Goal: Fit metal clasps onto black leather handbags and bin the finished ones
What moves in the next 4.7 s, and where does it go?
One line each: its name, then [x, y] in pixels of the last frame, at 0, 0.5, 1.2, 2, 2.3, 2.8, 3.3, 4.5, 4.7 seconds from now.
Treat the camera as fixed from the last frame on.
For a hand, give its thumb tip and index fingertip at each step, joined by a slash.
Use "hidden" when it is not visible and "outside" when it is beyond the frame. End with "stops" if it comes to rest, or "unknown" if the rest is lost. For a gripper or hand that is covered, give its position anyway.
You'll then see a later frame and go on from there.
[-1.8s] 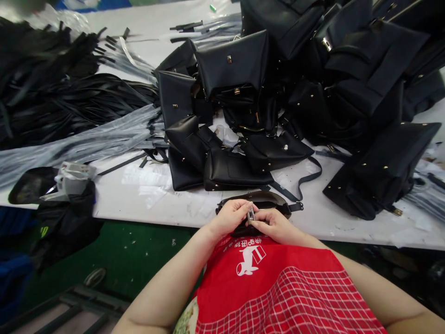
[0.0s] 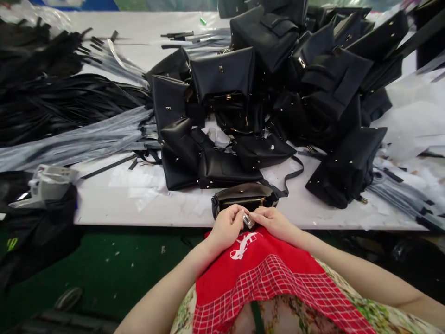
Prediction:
left hand: [244, 210]/[248, 216] [245, 214]/[248, 219] [246, 217]/[248, 222] [246, 219]/[250, 225] [246, 219]/[249, 224] [240, 224]/[240, 227] [242, 225]/[242, 227] stops
right hand: [250, 214]/[252, 228] [255, 224]/[253, 232] [256, 228]/[255, 236] [259, 230]/[260, 239] [260, 227]/[259, 235] [251, 231]/[245, 229] [254, 232]/[248, 231] [254, 234]/[248, 232] [254, 235]/[248, 235]

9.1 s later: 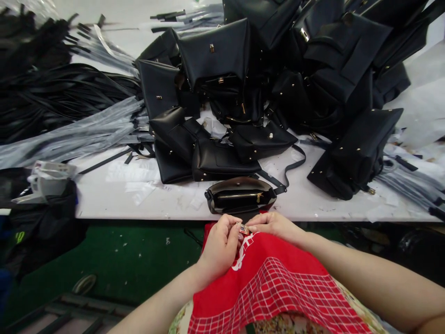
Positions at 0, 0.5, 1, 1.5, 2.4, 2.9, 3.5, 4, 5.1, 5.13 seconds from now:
left hand: [239, 225]/[241, 225] [239, 221]/[240, 223] [240, 223]/[242, 224] [240, 218]/[244, 223] [240, 217]/[243, 223] [239, 217]/[242, 223] [240, 217]/[242, 222] [239, 215]/[242, 220] [243, 229]/[247, 207] [245, 228]/[249, 206]
right hand: [250, 231]/[245, 229] [252, 229]/[245, 231] [247, 229]/[245, 230] [251, 229]/[246, 231] [250, 228]/[246, 231] [247, 227]/[244, 231] [246, 226]/[243, 230] [248, 225]/[245, 224] [243, 219]/[244, 226] [243, 220]/[243, 227]

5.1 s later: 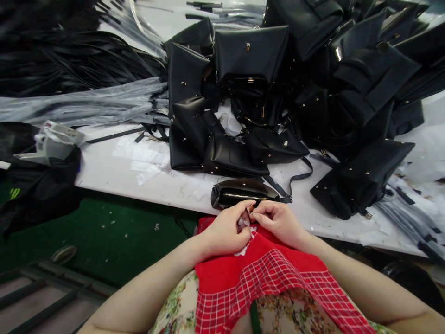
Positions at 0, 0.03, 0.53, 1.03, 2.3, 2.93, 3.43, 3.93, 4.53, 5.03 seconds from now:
black leather handbag with gold clasp: [247, 196] [247, 196] [247, 198] [248, 192] [317, 140] [313, 226] [387, 173] [334, 134] stops
black leather handbag with gold studs: [275, 146] [275, 146] [275, 146] [275, 146] [275, 146] [275, 146] [275, 146] [275, 146] [277, 167] [303, 185]
left hand: [252, 225]/[258, 205] [254, 225]/[260, 205] [244, 193]/[249, 187] [207, 182]/[211, 185] [204, 181]/[206, 182] [248, 200]/[239, 201] [232, 208]/[229, 202] [211, 192]/[216, 194] [292, 169]/[293, 162] [350, 193]/[347, 190]
right hand: [253, 217]/[252, 223] [253, 217]/[253, 223] [264, 193]/[262, 197] [273, 184]/[266, 183] [316, 183]/[312, 176] [332, 293]/[323, 279] outside unknown

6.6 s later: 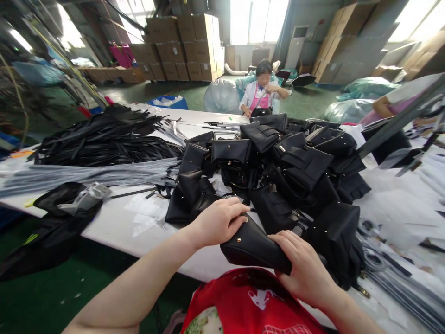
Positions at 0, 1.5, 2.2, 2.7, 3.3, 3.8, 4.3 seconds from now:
black leather handbag with gold studs: [256, 246] [284, 229] [276, 238] [250, 267] [252, 259] [250, 264] [250, 264]
left hand: [246, 218]/[251, 217] [200, 220]/[190, 234] [232, 216]/[223, 220] [221, 241]/[221, 244] [230, 262]/[228, 268] [223, 261]/[223, 258] [221, 258]/[219, 261]
right hand: [283, 267]/[266, 244] [299, 223]/[293, 220] unknown

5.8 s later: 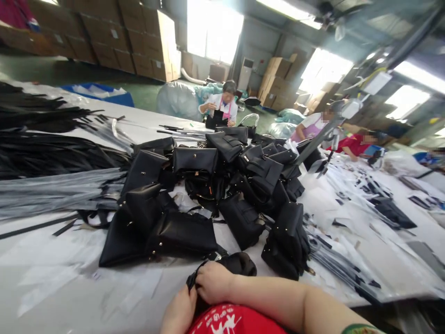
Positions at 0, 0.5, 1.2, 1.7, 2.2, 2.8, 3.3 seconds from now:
black leather handbag with gold studs: [226, 274] [225, 270] [287, 189] stops
left hand: [192, 287]/[195, 294] [179, 257]/[173, 277] [140, 270]/[144, 270] [159, 247]/[163, 248] [159, 248]/[168, 244] [153, 245]/[156, 244] [159, 245]/[161, 246]
right hand: [200, 299]/[204, 294] [231, 272]/[235, 269] [198, 240]/[199, 224] [180, 247]/[183, 231] [209, 238]/[210, 236] [200, 255]/[207, 232] [199, 252]/[205, 231]

